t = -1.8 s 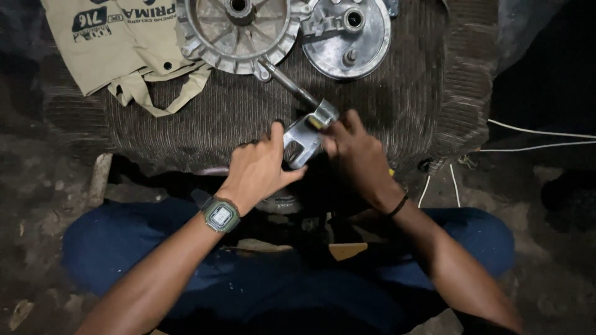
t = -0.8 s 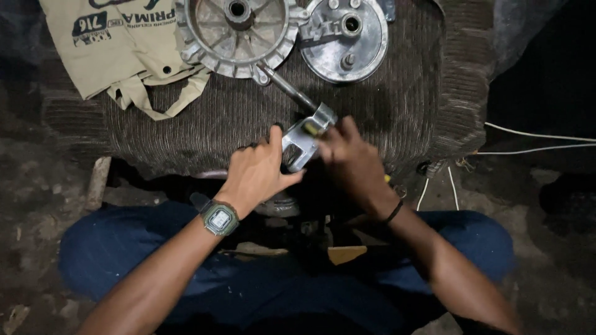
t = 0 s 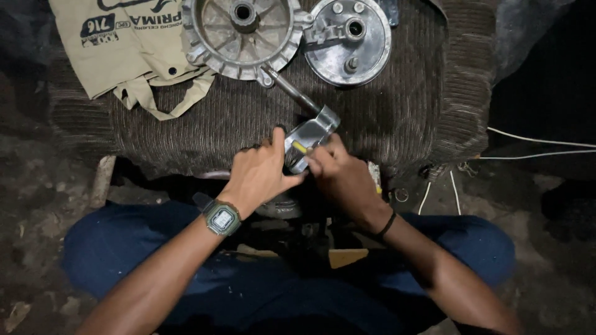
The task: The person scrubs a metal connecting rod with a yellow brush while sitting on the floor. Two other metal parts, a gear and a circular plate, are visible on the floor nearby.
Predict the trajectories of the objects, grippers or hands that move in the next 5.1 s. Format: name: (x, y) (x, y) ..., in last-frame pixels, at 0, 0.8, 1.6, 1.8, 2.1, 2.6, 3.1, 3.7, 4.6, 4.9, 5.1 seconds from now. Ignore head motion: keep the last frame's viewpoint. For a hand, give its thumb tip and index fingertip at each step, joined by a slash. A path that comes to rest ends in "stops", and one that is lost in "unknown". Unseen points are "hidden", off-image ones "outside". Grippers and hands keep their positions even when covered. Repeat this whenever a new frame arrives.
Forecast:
yellow brush: (302, 148) (310, 139) (313, 138) (317, 132) (320, 128) (305, 144) (320, 123) (318, 121) (308, 139) (307, 140) (313, 135)
right hand: (311, 161)/(317, 155) (317, 154)/(321, 148) (319, 153)/(324, 144) (319, 150)/(325, 143) (323, 146)/(328, 139) (316, 154)/(319, 146) (323, 144)/(328, 134) (327, 149)/(329, 128) (316, 156)/(319, 142) (316, 156)/(318, 141) (319, 150)/(321, 138)

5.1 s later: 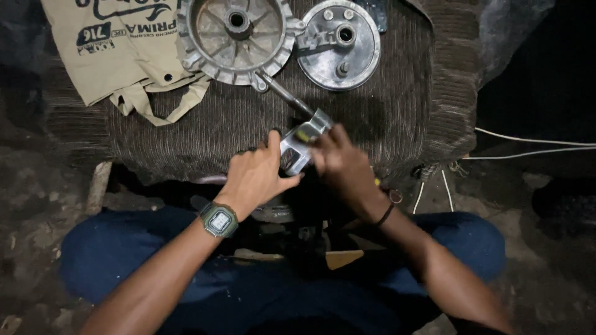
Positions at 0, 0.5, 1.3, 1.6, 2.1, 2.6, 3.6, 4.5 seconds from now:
yellow brush: (305, 138) (309, 131) (304, 139) (302, 136) (308, 123) (303, 137) (309, 128) (305, 133)
left hand: (299, 177)/(271, 145) (300, 176)/(272, 144) (295, 178)/(267, 142) (293, 171)/(267, 142) (295, 172)/(270, 132) (297, 176)/(269, 135) (303, 176)/(267, 146) (301, 173)/(269, 144)
right hand: (311, 153)/(313, 141) (311, 151)/(314, 136) (317, 152)/(310, 138) (314, 152)/(319, 141) (322, 154)/(319, 130) (313, 153)/(316, 138) (330, 151)/(322, 130) (319, 153)/(317, 127)

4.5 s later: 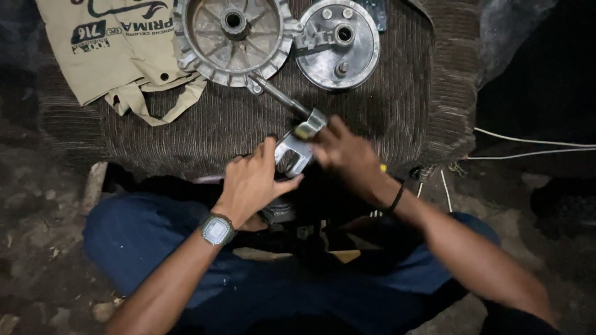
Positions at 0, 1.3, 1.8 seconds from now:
left hand: (300, 176)/(269, 147) (301, 179)/(277, 159) (301, 177)/(279, 158)
right hand: (318, 155)/(317, 129) (304, 151)/(313, 146) (319, 149)/(322, 126)

